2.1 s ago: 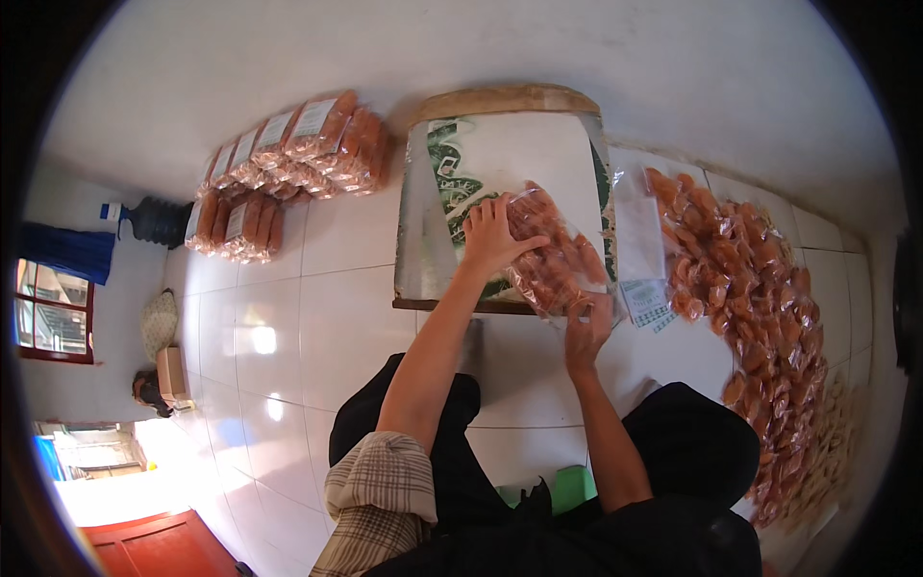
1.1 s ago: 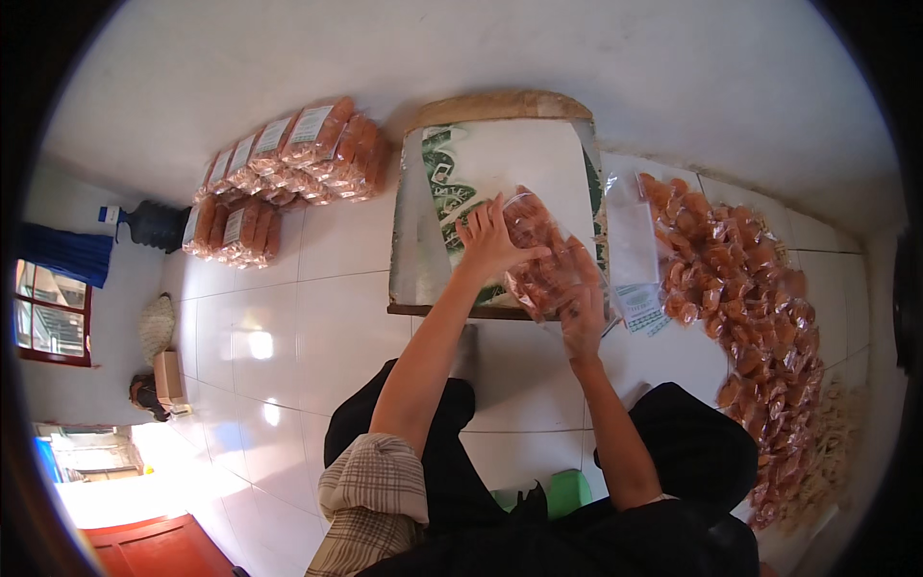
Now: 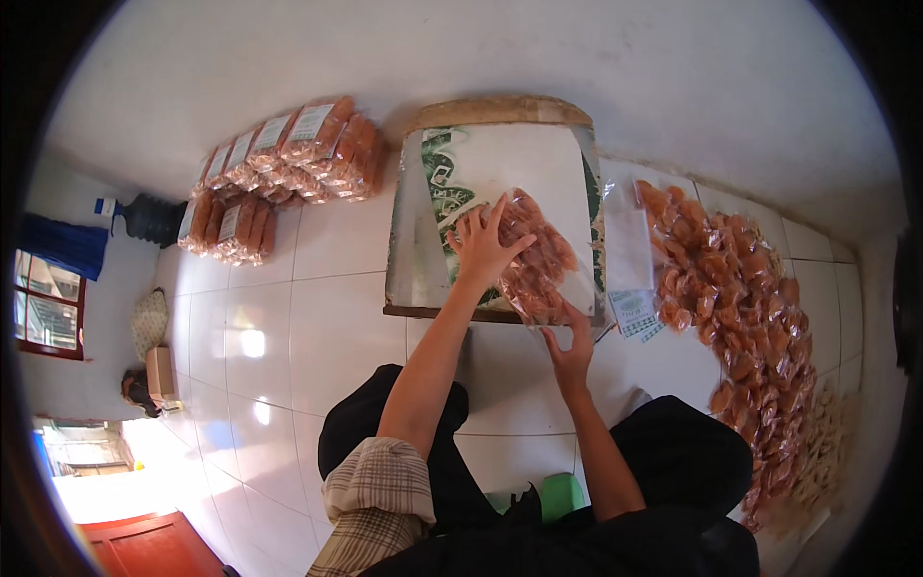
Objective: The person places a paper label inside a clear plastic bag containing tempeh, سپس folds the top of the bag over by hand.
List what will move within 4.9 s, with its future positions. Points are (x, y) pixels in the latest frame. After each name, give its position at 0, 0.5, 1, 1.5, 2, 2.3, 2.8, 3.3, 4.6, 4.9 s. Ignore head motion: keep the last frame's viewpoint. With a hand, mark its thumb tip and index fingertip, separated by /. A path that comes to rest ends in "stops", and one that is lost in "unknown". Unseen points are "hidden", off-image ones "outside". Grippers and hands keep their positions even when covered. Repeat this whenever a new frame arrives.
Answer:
left hand: (534, 242)/(505, 198) (534, 244)/(504, 200) (536, 247)/(507, 201) (543, 257)/(506, 202) (544, 253)/(506, 203) (543, 251)/(503, 202) (543, 250)/(503, 201) (529, 281)/(489, 281) (523, 277)/(490, 267) (529, 271)/(494, 260)
right hand: (555, 324)/(566, 304) (557, 315)/(556, 300) (562, 304)/(564, 289) (568, 289)/(565, 282) (565, 320)/(575, 302) (569, 315)/(574, 299) (565, 298)/(572, 288) (560, 325)/(570, 312) (534, 276)/(542, 272) (544, 289)/(554, 280)

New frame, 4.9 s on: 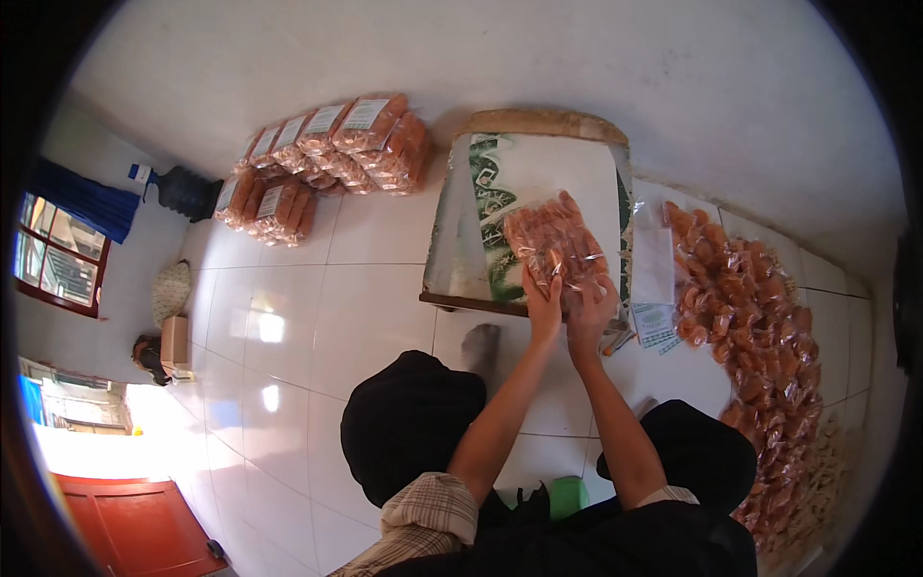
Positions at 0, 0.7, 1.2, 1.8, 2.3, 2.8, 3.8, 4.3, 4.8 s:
left hand: (557, 273)/(524, 262) (552, 285)/(522, 270) (543, 285)/(523, 273) (554, 242)/(500, 244) (538, 232)/(496, 231) (530, 284)/(527, 286) (538, 301)/(533, 288) (524, 307)/(521, 306) (540, 303)/(536, 301)
right hand: (570, 292)/(580, 284) (556, 295)/(556, 286) (546, 312)/(543, 302) (566, 322)/(584, 293) (577, 318)/(587, 308) (551, 327)/(556, 312) (537, 327)/(538, 298) (532, 308)/(537, 289) (551, 315)/(558, 289)

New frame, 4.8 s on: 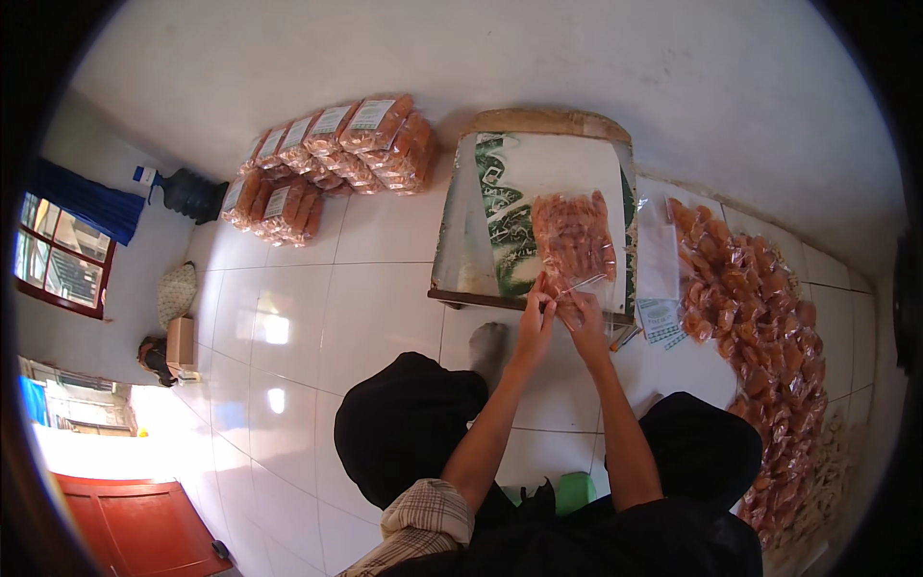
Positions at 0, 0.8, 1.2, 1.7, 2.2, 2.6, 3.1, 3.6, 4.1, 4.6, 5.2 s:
clear plastic bag of tempeh: (574, 245) (578, 243) (599, 246) (601, 247) (602, 248) (603, 250) (599, 249) (599, 250) (572, 247) stops
left hand: (552, 298)/(547, 296) (556, 265)/(551, 259) (570, 265)/(559, 252) (566, 270)/(562, 262) (568, 271)/(566, 270) (573, 275)/(562, 273) (552, 265)/(545, 268) (552, 283)/(554, 288) (561, 305)/(564, 310) (557, 252)/(554, 275) (564, 250)/(551, 271)
right hand: (563, 310)/(569, 285) (571, 305)/(572, 287) (572, 292)/(577, 275) (582, 285)/(587, 280) (583, 290)/(587, 282) (589, 289)/(593, 286) (570, 312)/(582, 290) (568, 302)/(572, 304) (564, 287)/(567, 290) (566, 291)/(576, 264) (567, 293)/(576, 271)

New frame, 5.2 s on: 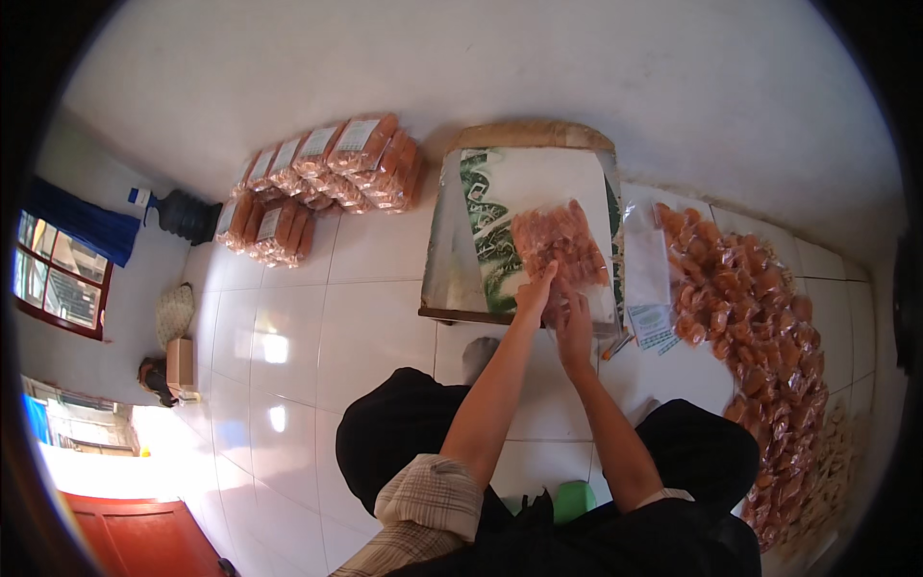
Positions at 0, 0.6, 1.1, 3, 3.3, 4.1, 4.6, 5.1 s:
left hand: (552, 261)/(542, 283) (547, 268)/(551, 289) (536, 264)/(545, 278) (544, 250)/(509, 237) (559, 250)/(559, 222) (581, 255)/(586, 227) (594, 266)/(601, 247) (591, 261)/(595, 237)
right hand: (557, 305)/(564, 282) (544, 306)/(559, 294) (552, 310)/(567, 302) (580, 305)/(586, 297) (568, 298)/(579, 290) (579, 309)/(595, 290) (590, 312)/(607, 287) (587, 315)/(596, 293)

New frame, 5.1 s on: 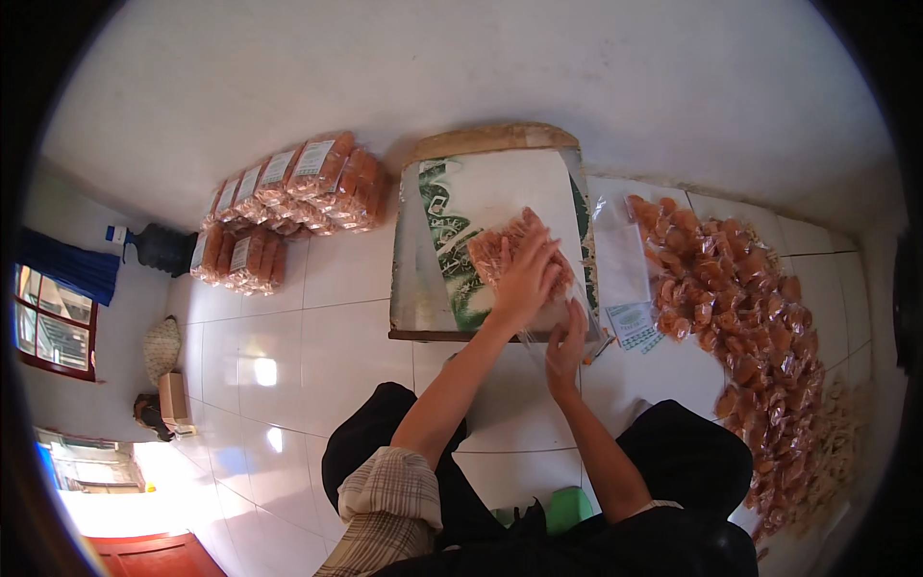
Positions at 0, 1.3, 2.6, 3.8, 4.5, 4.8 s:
green and white paper label: hidden hidden (639, 340) (661, 345) (655, 333) (658, 323)
left hand: (560, 269)/(563, 243) (511, 299)/(496, 290) (629, 351)/(636, 325) (630, 354)/(616, 329) (634, 333)/(625, 325) (635, 326)/(617, 307)
right hand: (562, 324)/(569, 301) (525, 340)/(516, 322) (634, 353)/(643, 345) (669, 355)/(674, 353) (678, 353)/(680, 359) (684, 341)/(684, 340)

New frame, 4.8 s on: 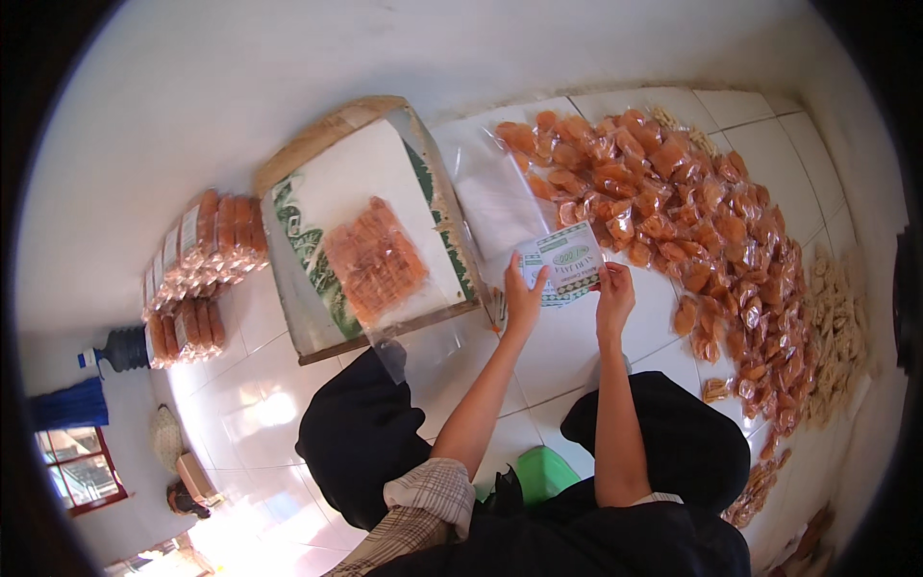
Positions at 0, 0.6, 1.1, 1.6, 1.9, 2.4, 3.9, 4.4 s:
clear plastic bag of tempeh: (376, 265) (376, 265) (399, 246) (395, 248) (402, 246) (403, 243) (403, 251) (414, 242)
green and white paper label: (568, 257) (453, 239) (469, 330) (433, 298) (442, 304) (436, 308) (437, 287) (422, 291)
left hand: (544, 267)/(519, 252) (374, 292)/(361, 273) (383, 318)/(381, 298) (381, 309)/(369, 291) (395, 301)/(375, 283) (391, 290)/(373, 277) (421, 276)/(408, 251) (418, 245)/(382, 215)
right hand: (604, 268)/(606, 267) (478, 273)/(483, 256) (481, 351)/(489, 335) (447, 315)/(452, 306) (456, 317)/(461, 306) (428, 320)/(426, 299) (449, 318)/(456, 301) (466, 345)/(448, 319)

